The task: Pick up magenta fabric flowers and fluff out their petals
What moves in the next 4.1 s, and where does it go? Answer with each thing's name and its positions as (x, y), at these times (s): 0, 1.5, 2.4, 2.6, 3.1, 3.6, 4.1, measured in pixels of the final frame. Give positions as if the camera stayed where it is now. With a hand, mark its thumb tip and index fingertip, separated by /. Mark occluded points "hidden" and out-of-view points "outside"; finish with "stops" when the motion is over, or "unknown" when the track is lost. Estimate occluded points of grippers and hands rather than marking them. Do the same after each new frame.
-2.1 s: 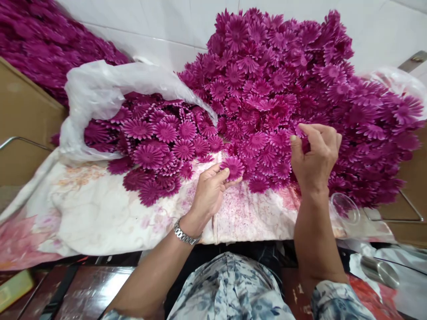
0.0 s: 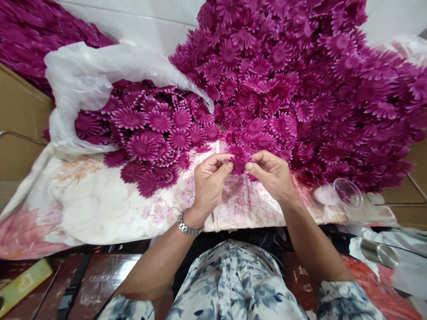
magenta fabric flower: (239, 162) (241, 177) (242, 168) (243, 167) (239, 169) stops
left hand: (237, 164)/(233, 158) (245, 165)/(236, 183) (244, 172)/(245, 170) (246, 172)/(244, 169) (242, 166)/(240, 165) (240, 161)/(234, 168) (239, 161)/(231, 179)
right hand: (246, 165)/(249, 166) (245, 175)/(247, 174) (243, 168)/(248, 169) (248, 165)/(248, 170) (246, 166)/(245, 171) (254, 171)/(249, 169) (257, 169)/(253, 173)

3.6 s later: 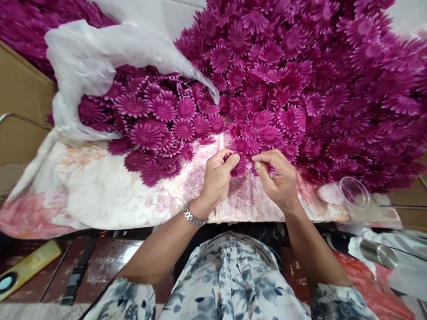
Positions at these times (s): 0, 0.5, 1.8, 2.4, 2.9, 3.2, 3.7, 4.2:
magenta fabric flower: (240, 164) (243, 165) (244, 162) (243, 158) (244, 161) (246, 164) (245, 166) (233, 155)
left hand: (245, 154)/(238, 160) (244, 154)/(234, 172) (247, 165)/(248, 152) (240, 162)/(240, 150) (237, 161)/(237, 153) (240, 164)/(247, 156) (246, 162)/(245, 162) (234, 150)/(229, 155)
right hand: (259, 165)/(254, 163) (262, 163)/(257, 167) (250, 162)/(247, 162) (254, 161)/(252, 163) (261, 159)/(257, 162) (260, 161)/(253, 162) (256, 161)/(253, 165) (291, 148)/(288, 152)

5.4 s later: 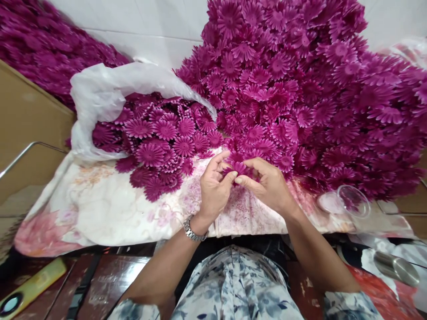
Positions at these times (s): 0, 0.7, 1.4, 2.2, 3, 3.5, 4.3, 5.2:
magenta fabric flower: (237, 169) (242, 175) (239, 171) (236, 170) (226, 167) (230, 173) (246, 179) (248, 179)
left hand: (237, 172)/(229, 153) (245, 176)/(243, 176) (239, 175)/(237, 173) (232, 170)/(228, 171) (222, 163)/(220, 166) (229, 175)/(223, 174) (250, 181)/(248, 177) (249, 180)/(248, 181)
right hand: (237, 177)/(241, 170) (250, 173)/(245, 176) (247, 173)/(243, 169) (251, 178)/(247, 180) (259, 181)/(261, 184) (261, 178)/(262, 174) (256, 179)/(254, 170) (256, 177)/(257, 180)

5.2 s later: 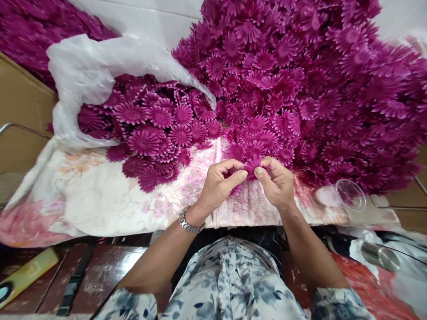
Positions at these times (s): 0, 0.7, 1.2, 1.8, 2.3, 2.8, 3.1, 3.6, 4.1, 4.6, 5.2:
magenta fabric flower: (248, 171) (239, 166) (242, 174) (245, 187) (245, 191) (237, 191) (258, 189) (254, 193) (256, 192) (255, 196) (255, 200)
magenta fabric flower: (254, 165) (289, 121) (289, 125) stops
left hand: (249, 172)/(248, 172) (237, 165)/(234, 160) (244, 179)/(240, 165) (246, 193)/(242, 174) (243, 191)/(243, 177) (229, 188)/(238, 183) (253, 191)/(256, 188) (247, 188)/(248, 196) (237, 190)/(241, 195) (254, 203)/(260, 200) (251, 199)/(250, 204)
right hand: (256, 169)/(257, 172) (301, 127)/(306, 112) (249, 177)/(246, 176) (252, 186)/(248, 187) (254, 190)/(250, 191) (276, 178)/(272, 183) (264, 185)/(258, 187) (255, 198)/(252, 184) (259, 189)/(264, 197) (252, 198)/(267, 205) (252, 208)/(258, 205)

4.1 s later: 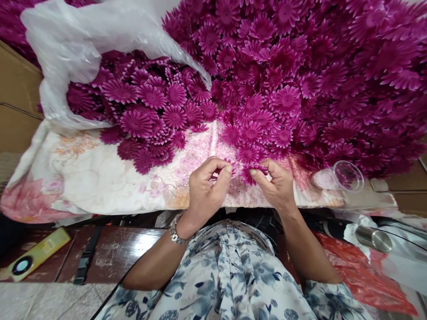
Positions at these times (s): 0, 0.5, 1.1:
left hand: (229, 169)/(233, 174) (247, 183)/(253, 180) (244, 179)/(242, 184)
right hand: (252, 170)/(258, 178) (245, 178)/(260, 186) (244, 187)/(252, 186)

